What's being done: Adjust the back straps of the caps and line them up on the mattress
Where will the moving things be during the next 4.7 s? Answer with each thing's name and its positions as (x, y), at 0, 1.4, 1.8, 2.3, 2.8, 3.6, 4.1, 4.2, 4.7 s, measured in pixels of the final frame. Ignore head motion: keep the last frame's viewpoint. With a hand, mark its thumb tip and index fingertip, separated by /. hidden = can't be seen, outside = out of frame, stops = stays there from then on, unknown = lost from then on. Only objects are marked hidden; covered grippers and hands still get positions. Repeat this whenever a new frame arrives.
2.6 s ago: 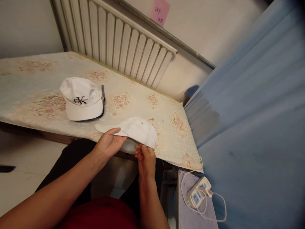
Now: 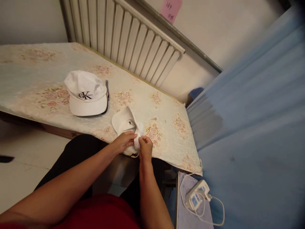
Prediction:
left hand: (139, 136)/(136, 135) (137, 136)/(136, 134) (137, 137)/(137, 134) (137, 136)/(137, 134) (136, 135)/(135, 131) (137, 137)/(137, 136) (135, 139)/(132, 137) (134, 139)/(130, 138) (138, 135)/(135, 138)

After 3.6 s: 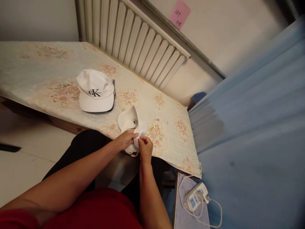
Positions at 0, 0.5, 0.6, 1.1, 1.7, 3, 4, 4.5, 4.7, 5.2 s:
white cap with small dark pony logo: (132, 128) (133, 128) (133, 128) (133, 127) (133, 127) (134, 127) (148, 128) (149, 129) (148, 132) (149, 136)
left hand: (141, 135)/(141, 134) (139, 137)/(136, 135) (138, 137)/(135, 136) (142, 134)/(139, 136) (143, 136)/(141, 132) (144, 124)/(143, 129) (143, 124)/(146, 117) (144, 133)/(149, 124) (143, 133)/(146, 124) (137, 130)/(142, 125)
right hand: (140, 139)/(139, 138) (141, 138)/(141, 138) (141, 138)/(141, 139) (139, 139)/(138, 139) (144, 144)/(142, 143) (142, 146)/(142, 138) (155, 149)/(157, 143) (157, 142)/(154, 135) (157, 143)/(160, 135) (159, 147)/(164, 139)

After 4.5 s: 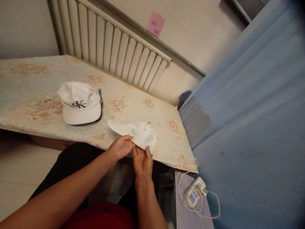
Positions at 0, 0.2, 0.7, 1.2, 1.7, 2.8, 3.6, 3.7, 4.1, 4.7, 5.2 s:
white cap with small dark pony logo: (138, 134) (138, 136) (139, 140) (138, 133) (136, 135) (137, 141) (138, 151) (138, 152) (135, 155) (132, 149) (135, 129)
left hand: (134, 137)/(138, 128) (132, 138)/(136, 129) (127, 136)/(131, 130) (127, 135)/(131, 126) (118, 128)/(128, 121) (116, 133)/(128, 130) (126, 138)/(138, 139) (127, 141)/(137, 137) (126, 140)/(137, 138) (128, 131)/(139, 135) (131, 120)/(136, 117)
right hand: (147, 145)/(144, 139) (148, 146)/(151, 137) (150, 150)/(154, 141) (149, 141)/(153, 134) (146, 141)/(151, 134) (148, 144)/(146, 139) (150, 146)/(147, 141) (150, 146)/(146, 141) (149, 147)/(146, 142) (146, 143)/(144, 139) (147, 125)/(146, 122)

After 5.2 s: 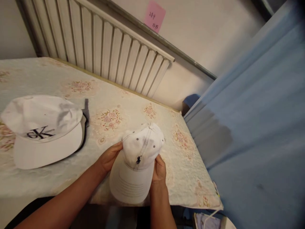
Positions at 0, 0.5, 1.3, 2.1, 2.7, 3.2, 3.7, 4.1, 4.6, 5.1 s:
white cap with small dark pony logo: (136, 161) (134, 151) (132, 152) (131, 157) (130, 159) (132, 159) (139, 153) (136, 154) (132, 149) (131, 147)
left hand: (128, 146)/(136, 140) (124, 136)/(130, 133) (121, 137)/(128, 134) (119, 139)/(127, 137) (113, 143)/(123, 141) (120, 142)/(127, 141) (128, 145)/(133, 139) (129, 144)/(133, 141) (124, 140)/(128, 134) (124, 140)/(129, 133)
right hand: (153, 151)/(151, 146) (149, 141)/(148, 138) unknown

